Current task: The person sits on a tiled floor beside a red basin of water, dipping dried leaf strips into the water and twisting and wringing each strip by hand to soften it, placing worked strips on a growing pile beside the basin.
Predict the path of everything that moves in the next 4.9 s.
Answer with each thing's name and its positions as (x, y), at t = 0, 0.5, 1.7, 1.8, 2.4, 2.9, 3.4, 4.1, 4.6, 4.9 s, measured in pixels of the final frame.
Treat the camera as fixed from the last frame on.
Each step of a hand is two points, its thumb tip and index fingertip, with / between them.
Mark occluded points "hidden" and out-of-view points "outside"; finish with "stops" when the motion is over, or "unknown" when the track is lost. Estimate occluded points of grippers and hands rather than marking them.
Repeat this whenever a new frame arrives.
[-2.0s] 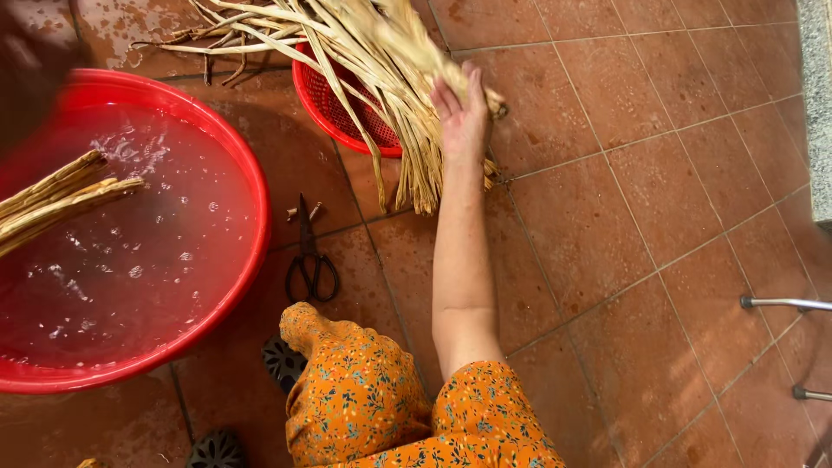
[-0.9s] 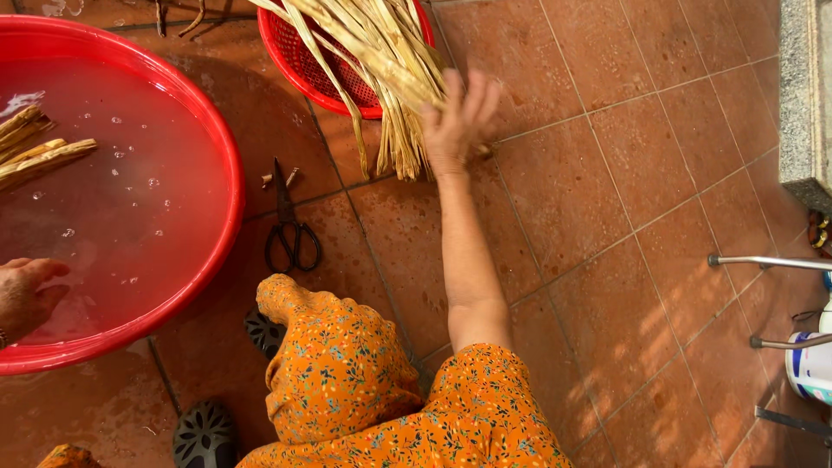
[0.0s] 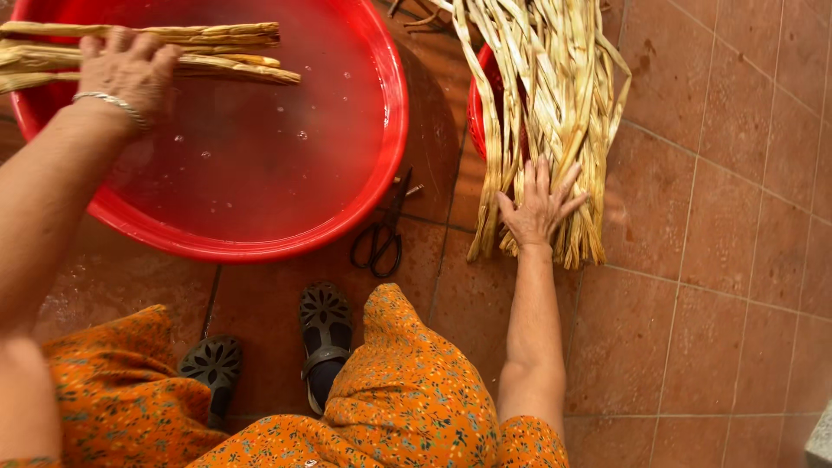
dried leaf strip: (162, 70) (136, 173) (53, 193) (55, 144) (63, 211) (128, 261) (24, 274) (16, 226) (94, 173) (111, 154)
left hand: (185, 74)/(190, 41) (265, 155)/(259, 145) (206, 168)/(196, 152) (195, 171)/(198, 155) (222, 186)/(214, 169) (262, 210)/(254, 206) (277, 219)/(281, 199) (235, 199)/(229, 186) (225, 190)/(227, 177) (211, 185)/(217, 181)
right hand: (500, 192)/(530, 159) (398, 166)/(397, 139) (275, 198)/(271, 189) (274, 198)/(270, 197) (271, 206)/(268, 197) (282, 204)/(279, 200) (282, 209)/(284, 210) (304, 189)/(297, 187) (274, 204)/(263, 184) (285, 201)/(281, 198)

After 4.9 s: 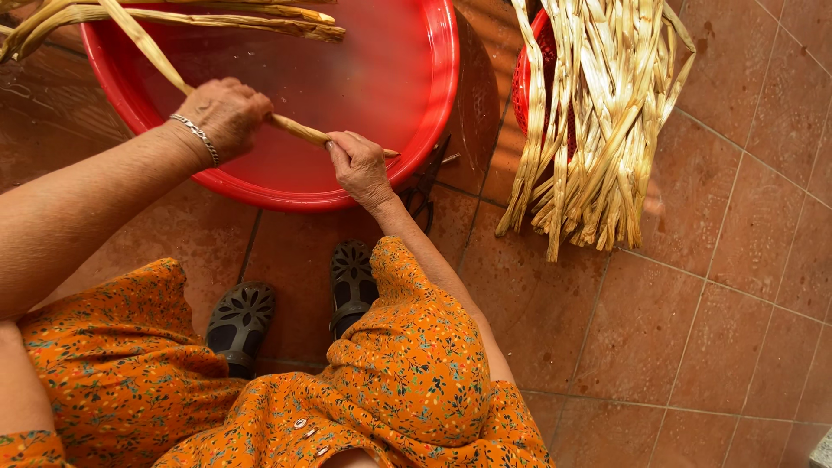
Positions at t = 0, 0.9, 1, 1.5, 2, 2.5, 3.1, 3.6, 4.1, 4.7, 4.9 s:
dried leaf strip: (172, 75) (154, 122) (159, 125) (180, 134) (178, 134) (140, 92) (112, 68) (187, 112) (194, 121) (230, 102) (237, 124)
left hand: (261, 119)/(266, 116) (298, 150)/(289, 154) (308, 156)/(296, 161) (314, 159)/(320, 146) (316, 145)/(312, 143) (245, 130)/(251, 119) (204, 107)/(222, 58) (267, 123)/(259, 113) (372, 95)/(369, 106) (390, 107)/(384, 122) (397, 118)/(389, 132)
right hand: (330, 143)/(325, 139) (329, 146)/(326, 145) (328, 147)/(325, 144) (325, 152)/(326, 150) (323, 153)/(323, 150) (323, 152)/(315, 118) (349, 114)/(354, 103) (359, 98)/(372, 96) (371, 72)/(361, 70) (398, 41)/(387, 49) (469, 9)/(448, 20)

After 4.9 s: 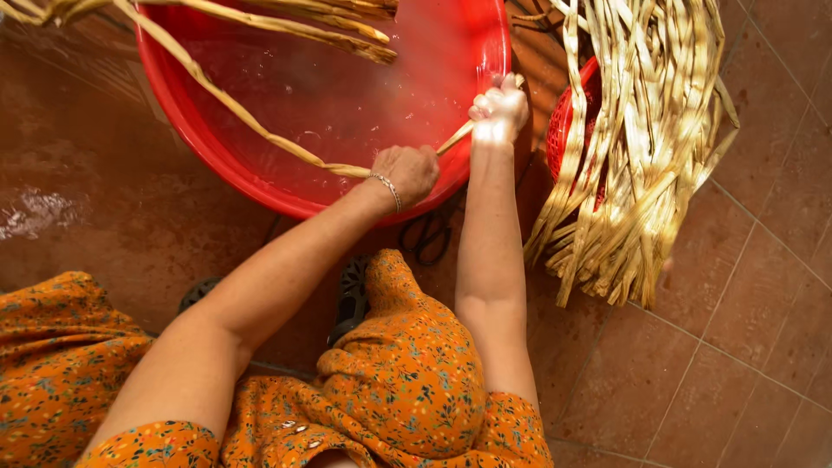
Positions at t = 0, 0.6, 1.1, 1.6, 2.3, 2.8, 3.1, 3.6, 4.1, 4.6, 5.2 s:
dried leaf strip: (266, 134) (315, 183) (408, 177) (460, 167) (337, 127) (327, 188) (338, 126) (342, 159) (328, 163) (362, 160) (403, 150)
dried leaf strip: hidden hidden hidden hidden (231, 20) (230, 77) (244, 101) (294, 97) (321, 204) (385, 193) (387, 175)
left hand: (428, 152)/(416, 162) (415, 181)/(402, 183) (392, 179)/(381, 176) (323, 148)/(312, 149) (297, 91)/(291, 74) (382, 94)/(381, 96) (432, 128)/(427, 131) (486, 150)/(472, 154) (447, 189)/(432, 187) (369, 198)/(356, 198) (282, 178)/(272, 172)
right hand: (518, 58)/(495, 65) (643, 97)/(632, 96) (731, 156)/(728, 145) (793, 216)/(783, 201) (496, 88)/(484, 77) (452, 105)/(441, 102) (444, 105)/(436, 101) (537, 113)/(521, 112) (587, 126)/(575, 128) (648, 155)/(640, 147) (713, 185)/(708, 181)

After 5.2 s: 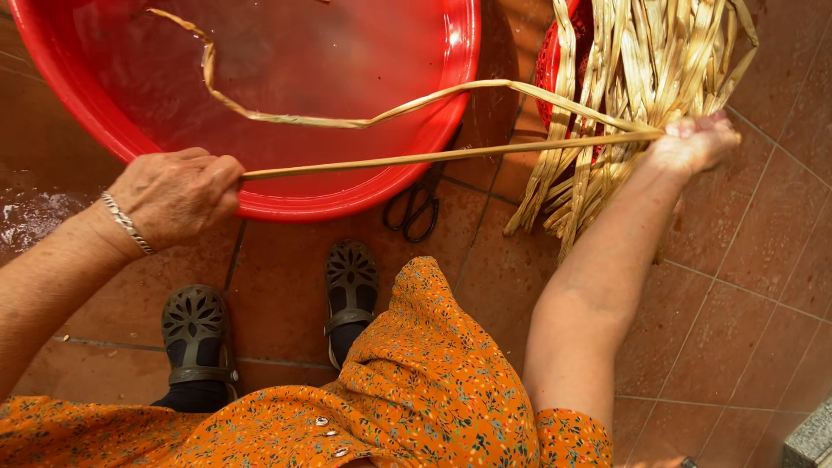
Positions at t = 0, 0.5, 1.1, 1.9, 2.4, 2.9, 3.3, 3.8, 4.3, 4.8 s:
dried leaf strip: (377, 120) (409, 98) (325, 79) (279, 129) (237, 137) (294, 108) (294, 102) (294, 113) (321, 75) (326, 82)
dried leaf strip: (351, 164) (338, 83) (296, 61) (332, 30) (323, 37) (337, 36) (343, 31) (348, 62) (338, 34) (332, 42)
dried leaf strip: hidden hidden hidden outside (174, 67) (197, 116) (209, 118) (219, 148) (159, 105) (147, 93)
left hand: (233, 186)/(220, 181) (191, 86)/(196, 79) (203, 98)/(190, 96) (272, 20)/outside (383, 66)/(365, 63) (420, 109)/(410, 114) (450, 122)/(435, 121) (376, 130)/(368, 130) (299, 107)/(302, 82) (294, 104)/(283, 106)
right hand: (727, 120)/(721, 115) (768, 130)/(764, 111) (708, 49)/(693, 33) (346, 109)/(338, 115) (407, 82)/(393, 69) (435, 75)/(416, 76) (499, 73)/(485, 76) (476, 79)/(461, 73) (384, 132)/(374, 99) (375, 130)/(375, 126)

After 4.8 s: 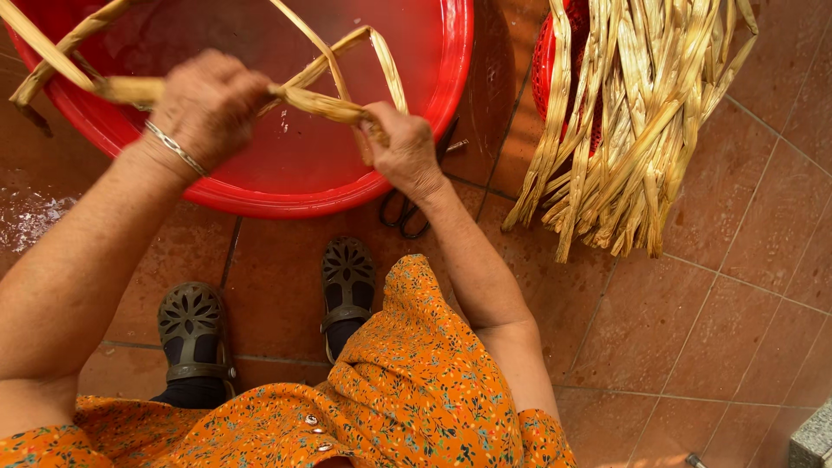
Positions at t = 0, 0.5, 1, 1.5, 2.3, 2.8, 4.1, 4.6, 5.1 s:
dried leaf strip: (306, 75) (293, 80) (286, 89) (269, 96) (266, 100) (265, 101) (299, 90) (284, 87) (274, 92)
dried leaf strip: (309, 34) (308, 38) (310, 43) (312, 48) (319, 52) (315, 50) (322, 39) (319, 52) (318, 53)
dried leaf strip: (117, 88) (111, 125) (120, 152) (127, 165) (174, 192) (178, 187) (95, 94) (101, 166) (113, 213)
left hand: (273, 98)/(262, 101) (259, 97)/(255, 81) (279, 142)/(274, 140) (286, 152)/(285, 164) (336, 167)/(334, 135) (330, 136)/(328, 139) (247, 115)/(244, 111) (266, 149)/(259, 134) (289, 165)/(291, 167)
right hand: (359, 125)/(357, 120) (335, 154)/(329, 134) (344, 146)/(337, 122) (341, 150)/(336, 138) (343, 151)/(344, 150) (342, 148)/(347, 158) (339, 155)/(325, 145) (333, 147)/(326, 131) (341, 146)/(339, 143)

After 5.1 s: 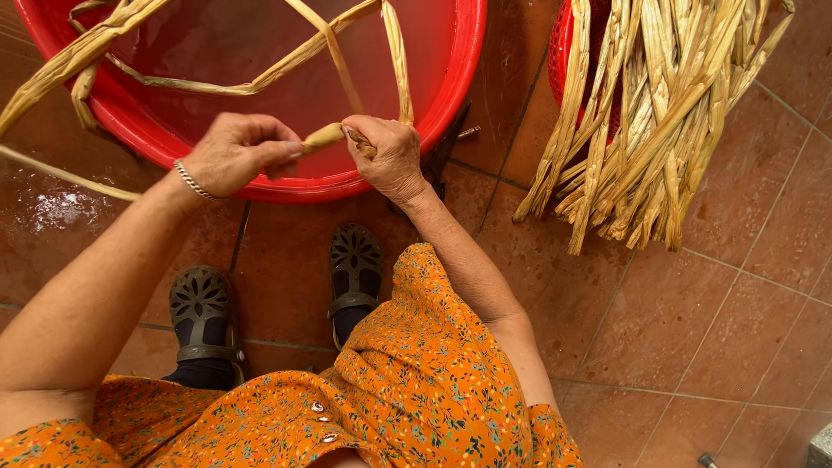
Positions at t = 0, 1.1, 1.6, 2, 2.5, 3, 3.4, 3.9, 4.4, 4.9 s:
dried leaf strip: (279, 70) (282, 68) (284, 69) (289, 68) (300, 54) (304, 51) (306, 49) (302, 47) stops
dried leaf strip: (325, 29) (336, 57) (342, 56) (340, 51) (349, 22) (342, 19) (340, 29) (342, 34) (352, 46) (347, 40)
dried leaf strip: (117, 192) (136, 230) (177, 239) (180, 234) (86, 139) (115, 113) (225, 256) (315, 138) (339, 151) (344, 143)
left hand: (295, 147)/(297, 149) (323, 155)/(324, 124) (343, 148)/(342, 129) (346, 125)/(340, 124) (219, 123)/(225, 104) (257, 111)/(256, 93) (298, 143)/(299, 149) (297, 141)/(295, 144) (339, 160)/(339, 128) (335, 136)/(332, 135)
right hand: (348, 127)/(346, 124) (346, 136)/(344, 126) (350, 138)/(349, 134) (348, 137)/(350, 137) (411, 74)/(404, 51) (340, 132)/(331, 123) (350, 130)/(342, 113) (343, 133)/(342, 127) (343, 138)/(350, 141) (341, 136)/(346, 141)

